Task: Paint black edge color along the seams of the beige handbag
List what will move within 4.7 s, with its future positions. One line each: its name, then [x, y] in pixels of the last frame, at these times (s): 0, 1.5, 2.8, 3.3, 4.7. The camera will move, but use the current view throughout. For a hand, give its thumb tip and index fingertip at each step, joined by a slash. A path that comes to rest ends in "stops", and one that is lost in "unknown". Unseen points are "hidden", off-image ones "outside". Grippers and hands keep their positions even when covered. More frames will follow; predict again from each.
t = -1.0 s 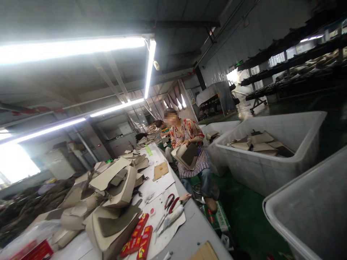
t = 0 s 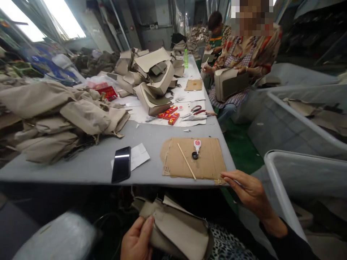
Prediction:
beige handbag: [176, 230] [181, 219] [191, 210] [191, 210] [192, 224]
thin wooden stick: [187, 161] [225, 136] [221, 162] [217, 170] [204, 195]
left hand: [156, 216]/[152, 232] [160, 204]/[160, 212] [170, 189]/[169, 200] [170, 189]/[166, 202] [169, 201]/[171, 206]
right hand: [226, 181]/[221, 175] [204, 140]/[203, 141] [207, 162]/[206, 161] [205, 170]/[203, 170] [192, 197]/[188, 194]

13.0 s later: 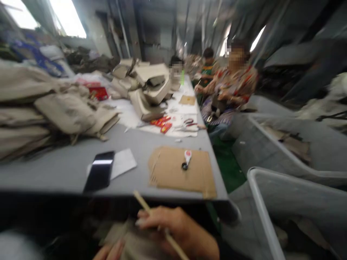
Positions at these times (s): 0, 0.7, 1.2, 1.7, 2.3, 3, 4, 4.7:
beige handbag: [138, 244] [154, 258] [153, 259] outside outside outside outside outside
thin wooden stick: [162, 227] [169, 226] [169, 226] [167, 231] [168, 230] [169, 230] [168, 239] outside
left hand: [135, 210]/[135, 221] [128, 238]/[126, 258] [126, 239]/[125, 259] [129, 244]/outside [129, 244]/outside [125, 247]/outside outside outside
right hand: [157, 238]/[136, 226] [162, 233]/[146, 226] [162, 233]/[145, 225] [161, 238]/[144, 232] [162, 236]/[145, 232] [162, 237]/[146, 232] [163, 250]/[142, 254] outside

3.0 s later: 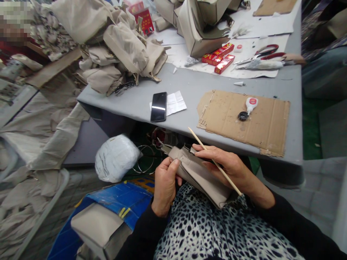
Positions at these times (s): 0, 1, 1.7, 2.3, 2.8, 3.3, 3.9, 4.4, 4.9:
beige handbag: [201, 176] [205, 184] [193, 185] [191, 181] [183, 175] [180, 168] [196, 179] [197, 185] [213, 199]
thin wooden stick: [215, 162] [216, 167] [193, 180] [198, 162] [195, 161] [193, 162] [203, 167] [211, 178] [235, 187]
left hand: [178, 159]/[179, 167] [179, 168]/[179, 172] [173, 183]/[179, 188] [177, 168]/[188, 168] [175, 197]/[177, 176] [170, 180]/[171, 172] [174, 178]/[178, 176] [177, 174]/[181, 174] [191, 183]/[193, 184]
right hand: [207, 164]/[195, 156] [209, 171]/[194, 167] [187, 185]/[175, 192] [192, 170]/[183, 170] [189, 190]/[178, 163] [179, 179]/[183, 156] [191, 165]/[188, 163] [196, 174]/[192, 171] [215, 181]/[209, 178]

